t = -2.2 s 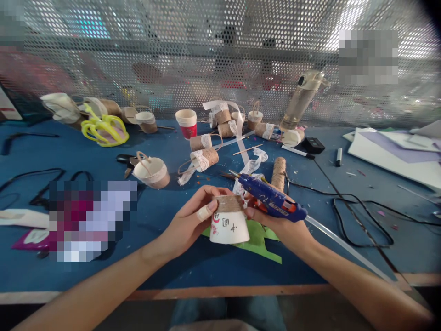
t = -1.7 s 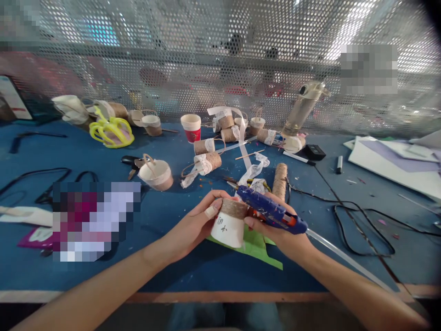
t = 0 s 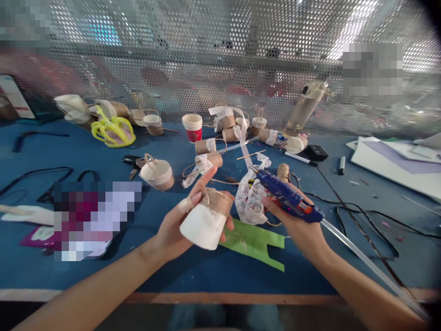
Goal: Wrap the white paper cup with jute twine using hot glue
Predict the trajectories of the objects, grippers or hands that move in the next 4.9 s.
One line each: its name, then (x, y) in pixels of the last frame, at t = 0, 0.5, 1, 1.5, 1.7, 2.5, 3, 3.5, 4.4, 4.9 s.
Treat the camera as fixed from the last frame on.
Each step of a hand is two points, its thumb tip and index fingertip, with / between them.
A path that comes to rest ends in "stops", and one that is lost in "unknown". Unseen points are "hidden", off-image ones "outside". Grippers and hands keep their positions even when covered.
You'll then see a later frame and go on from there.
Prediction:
white paper cup wrapped with twine: (207, 219) (213, 213) (214, 213) (209, 211) (207, 210) (213, 213) stops
blue hot glue gun: (287, 196) (280, 233) (280, 236) (279, 230) (280, 234) (281, 238) (279, 240) (278, 235) stops
left hand: (202, 193)/(215, 168) (206, 195)/(210, 170) (209, 199)/(213, 174) unknown
right hand: (263, 200)/(269, 193) (263, 234)/(279, 236) (265, 235)/(284, 235) (267, 231)/(286, 231) (265, 233)/(285, 235) (265, 238)/(284, 237) stops

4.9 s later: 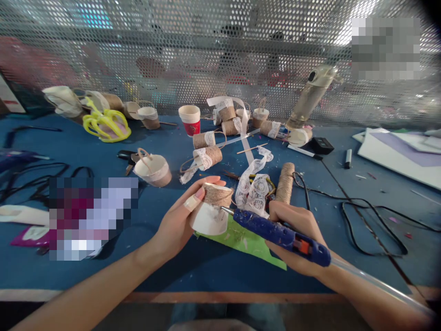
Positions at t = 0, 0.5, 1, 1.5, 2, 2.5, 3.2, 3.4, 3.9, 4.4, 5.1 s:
white paper cup wrapped with twine: (212, 210) (213, 210) (209, 208) (209, 208) (207, 208) (207, 207) (213, 212) (223, 225) (222, 220) (221, 214) (225, 220)
blue hot glue gun: (280, 235) (281, 236) (280, 231) (281, 234) (281, 234) (279, 231) (300, 205) (280, 205) (284, 206) (282, 202) (277, 197)
left hand: (204, 187)/(218, 180) (203, 186)/(216, 180) (202, 184)/(215, 181) (201, 185)/(216, 178) (199, 182)/(218, 178) (197, 181)/(217, 177) (208, 186)/(223, 182) (222, 200)/(234, 195) (223, 199)/(229, 196) (218, 197)/(220, 195) (218, 204)/(219, 203)
right hand: (267, 236)/(289, 236) (268, 235)/(289, 236) (269, 233)/(289, 234) (268, 233)/(289, 235) (268, 234)/(289, 234) (267, 233)/(287, 234) (268, 211)/(274, 208) (253, 217)/(258, 198) (254, 214)/(261, 211) (254, 214)/(260, 214) (251, 212)/(257, 213)

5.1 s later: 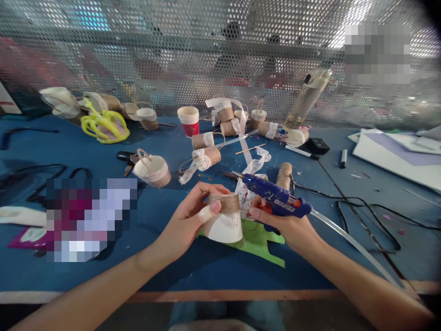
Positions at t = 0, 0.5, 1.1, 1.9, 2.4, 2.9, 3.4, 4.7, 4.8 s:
white paper cup wrapped with twine: (224, 219) (226, 222) (228, 224) (227, 220) (223, 216) (217, 218) (218, 249) (178, 226) (187, 235)
blue hot glue gun: (275, 196) (273, 197) (271, 198) (272, 200) (268, 209) (275, 196) (281, 193) (284, 181) (284, 180)
left hand: (217, 203)/(218, 202) (218, 207)/(220, 204) (218, 212)/(220, 207) (217, 200)/(221, 201) (218, 194)/(230, 199) (212, 190)/(225, 196) (228, 214)/(234, 223) (161, 200)/(179, 168) (173, 206)/(196, 174)
right hand: (249, 210)/(255, 211) (248, 211)/(254, 212) (248, 214)/(255, 214) (247, 212)/(254, 208) (244, 219)/(246, 209) (252, 204)/(257, 202) (256, 200)/(263, 197) unknown

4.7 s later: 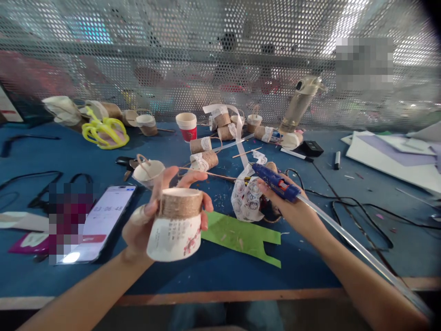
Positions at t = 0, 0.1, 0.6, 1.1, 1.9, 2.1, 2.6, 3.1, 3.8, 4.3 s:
white paper cup wrapped with twine: (176, 225) (184, 234) (212, 240) (209, 240) (208, 262) (205, 257) (220, 278) (217, 266) (207, 221) (205, 214)
blue hot glue gun: (278, 183) (278, 182) (280, 180) (260, 185) (247, 190) (249, 190) (239, 194) (248, 187) (271, 188) (265, 206)
left hand: (159, 202)/(176, 171) (171, 207)/(192, 177) (218, 213)/(231, 191) (218, 214)/(227, 213) (219, 230)/(239, 228) (212, 223)/(235, 210) (233, 274)/(263, 235) (226, 238)/(252, 222) (205, 194)/(216, 195) (201, 190)/(211, 192)

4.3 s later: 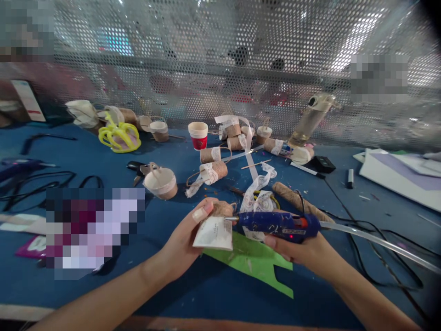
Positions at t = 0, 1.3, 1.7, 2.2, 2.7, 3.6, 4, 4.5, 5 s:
white paper cup wrapped with twine: (215, 229) (219, 230) (219, 227) stops
blue hot glue gun: (279, 225) (285, 244) (284, 247) (285, 247) (286, 245) (288, 245) stops
left hand: (212, 203)/(222, 205) (219, 208)/(224, 199) (220, 211)/(221, 197) (219, 208)/(221, 196) (216, 206)/(221, 197) stops
right hand: (261, 238)/(266, 234) (277, 252)/(288, 254) (276, 250)/(289, 252) (274, 249)/(289, 253) (277, 249)/(291, 253) (279, 249)/(292, 254) stops

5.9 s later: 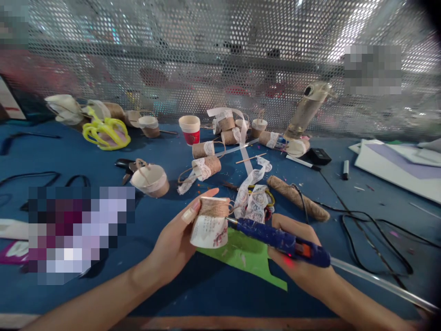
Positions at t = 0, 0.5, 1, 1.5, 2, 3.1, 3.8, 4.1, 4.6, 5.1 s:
white paper cup wrapped with twine: (210, 223) (211, 222) (227, 240) (231, 246) (231, 246) (222, 233) (227, 236) (228, 237) stops
blue hot glue gun: (282, 241) (281, 239) (292, 225) (283, 224) (283, 232) (288, 231) (282, 225) (281, 225) (281, 227) (278, 229)
left hand: (202, 199)/(215, 191) (200, 200)/(214, 193) (220, 215)/(229, 207) (227, 222)/(233, 217) (230, 225)/(233, 219) (226, 218)/(223, 208) (226, 220)/(226, 212) (227, 221)/(226, 213) (226, 223)/(227, 214) (225, 227)/(230, 214)
right hand: (271, 244)/(286, 251) (273, 244)/(287, 250) (259, 231)/(264, 215) (254, 229)/(258, 223) (254, 237)/(262, 233) (254, 237)/(264, 235) (253, 234)/(260, 230) stops

